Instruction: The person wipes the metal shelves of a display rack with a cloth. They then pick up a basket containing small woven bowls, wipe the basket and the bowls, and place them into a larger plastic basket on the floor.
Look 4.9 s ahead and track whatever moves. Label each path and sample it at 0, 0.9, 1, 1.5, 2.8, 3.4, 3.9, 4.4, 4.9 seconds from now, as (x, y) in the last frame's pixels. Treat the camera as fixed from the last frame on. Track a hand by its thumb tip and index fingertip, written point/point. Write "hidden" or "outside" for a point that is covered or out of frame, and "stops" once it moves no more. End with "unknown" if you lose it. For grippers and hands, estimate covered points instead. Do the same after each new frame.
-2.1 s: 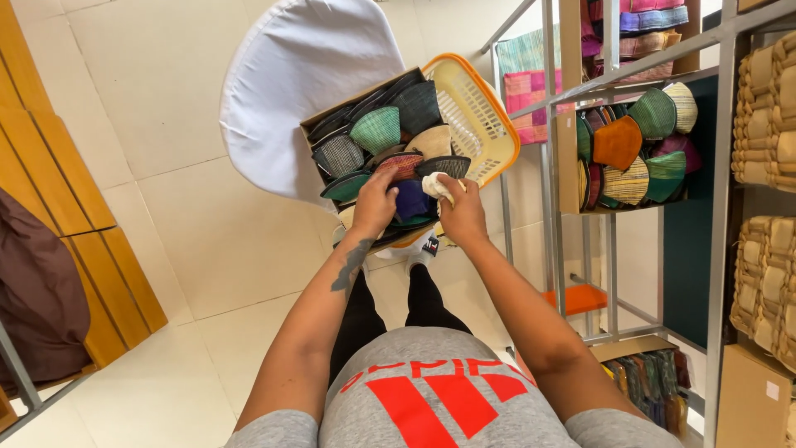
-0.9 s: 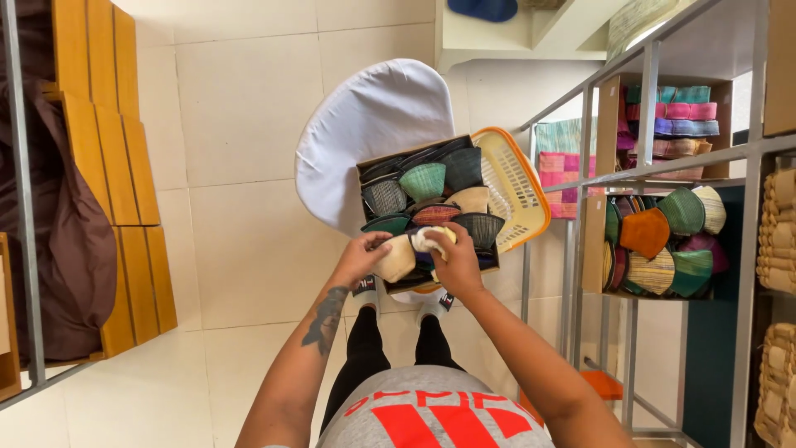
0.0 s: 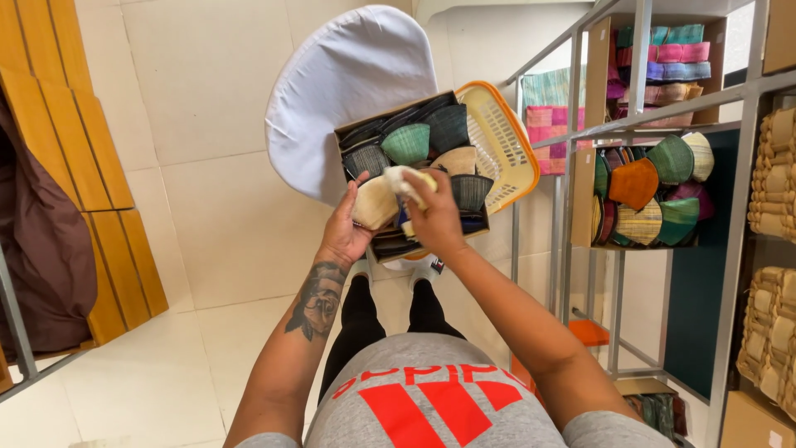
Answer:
white and yellow cloth: (408, 184) (419, 230) (422, 225) (428, 204) (470, 195) (449, 171) (442, 169) (416, 180) (416, 126)
cream woven bowl: (374, 203) (363, 220) (365, 222) (371, 215) (369, 215) (357, 214) (357, 214) (385, 210) (390, 207)
left hand: (351, 182)/(371, 173) (357, 222)/(354, 209) (359, 224)/(358, 210) (362, 216)/(357, 201) (380, 227)/(336, 199) (414, 212)/(413, 176) (403, 213)/(398, 176) (390, 219)/(351, 179) (392, 217)/(351, 179)
right hand: (408, 202)/(403, 176) (411, 217)/(422, 201) (416, 218)/(423, 201) (425, 200)/(423, 176) (470, 185)/(478, 172) (454, 191)/(455, 162) (443, 189)/(446, 161) (425, 206)/(413, 177) (426, 158)/(420, 132)

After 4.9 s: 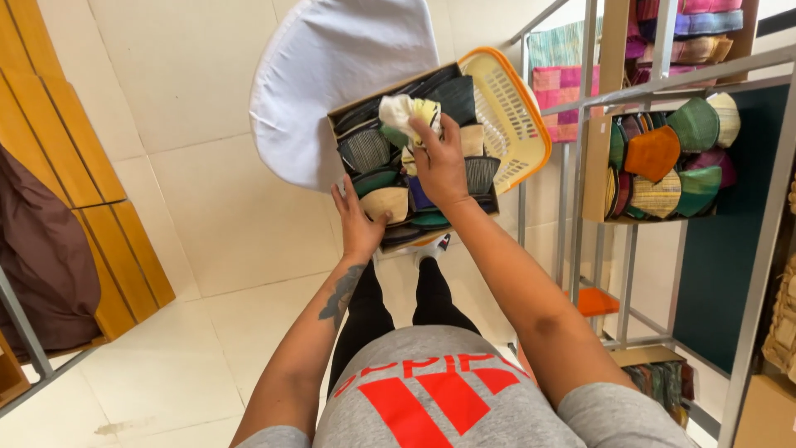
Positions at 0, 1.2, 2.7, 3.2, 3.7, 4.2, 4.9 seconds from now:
white and yellow cloth: (409, 118) (401, 182) (396, 197) (406, 188) (418, 192) (417, 181) (439, 182)
cream woven bowl: (386, 204) (387, 221) (386, 236) (394, 244) (372, 258) stops
left hand: (389, 214)/(343, 175) (388, 223)/(344, 187) (383, 221)/(347, 192) (398, 213)/(390, 192) (394, 239)/(381, 200) (395, 240)/(379, 200) (393, 223)/(371, 188)
right hand: (422, 153)/(414, 125) (420, 210)/(411, 185) (412, 223)/(403, 199) (423, 218)/(414, 192) (429, 215)/(421, 190) (433, 206)/(426, 181) (458, 197)/(454, 175)

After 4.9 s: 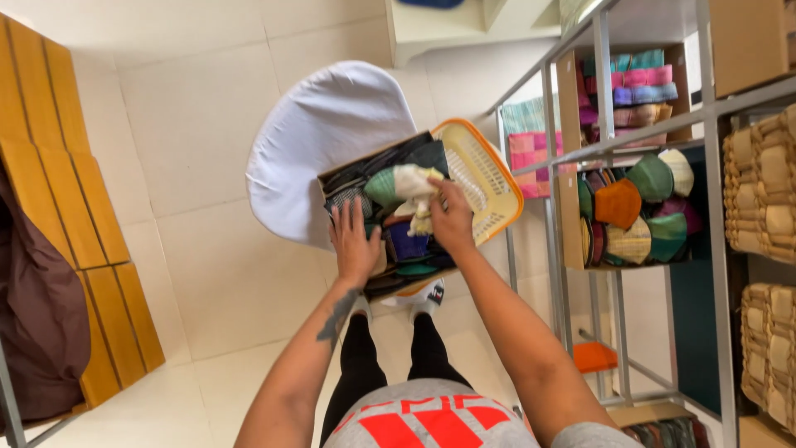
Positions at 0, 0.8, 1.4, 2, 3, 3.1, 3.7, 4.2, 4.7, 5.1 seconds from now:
white and yellow cloth: (417, 190) (428, 237) (412, 229) (412, 248) (369, 167) (359, 188) (354, 218) (418, 194) (456, 218) (440, 225)
cardboard box of colorful woven bowls: (393, 213) (393, 213) (393, 213) (393, 213) (393, 213) (393, 213) (393, 213) (393, 213) (393, 213) (358, 206)
left hand: (378, 231)/(357, 199) (377, 199)/(369, 166) (358, 187)/(340, 156) (368, 188)/(352, 153) (352, 223)/(318, 208) (354, 224)/(320, 207) (356, 233)/(324, 209) (365, 233)/(328, 210) (316, 224)/(299, 224) (300, 238)/(321, 237)
right hand: (434, 202)/(429, 183) (457, 212)/(426, 211) (413, 217)/(413, 204) (416, 238)/(410, 220) (384, 200)/(370, 172) (380, 216)/(360, 192) (380, 241)/(358, 218) (427, 226)/(418, 201) (464, 200)/(465, 191) (442, 215)/(439, 202)

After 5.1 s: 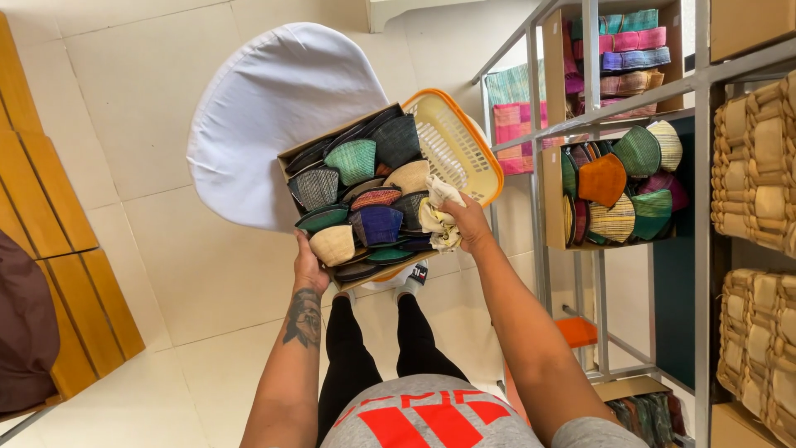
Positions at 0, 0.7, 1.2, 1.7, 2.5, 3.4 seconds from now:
white and yellow cloth: (440, 214) (441, 222) (448, 218) (485, 243) (527, 272) (450, 208)
cardboard box of colorful woven bowls: (362, 197) (362, 195) (369, 192) (440, 204) (512, 240) (387, 206)
cream woven bowl: (332, 244) (327, 241) (331, 240) (397, 243) (482, 277) (383, 261)
left hand: (295, 230)/(316, 229) (296, 216)/(315, 219) (307, 209)/(323, 207) (352, 190)/(361, 189) (400, 210)/(404, 208) (334, 256)/(343, 250)
right hand: (443, 204)/(439, 191) (444, 213)/(440, 199) (451, 212)/(447, 197) (492, 238)/(489, 225) (536, 265)/(533, 252) (449, 201)/(444, 189)

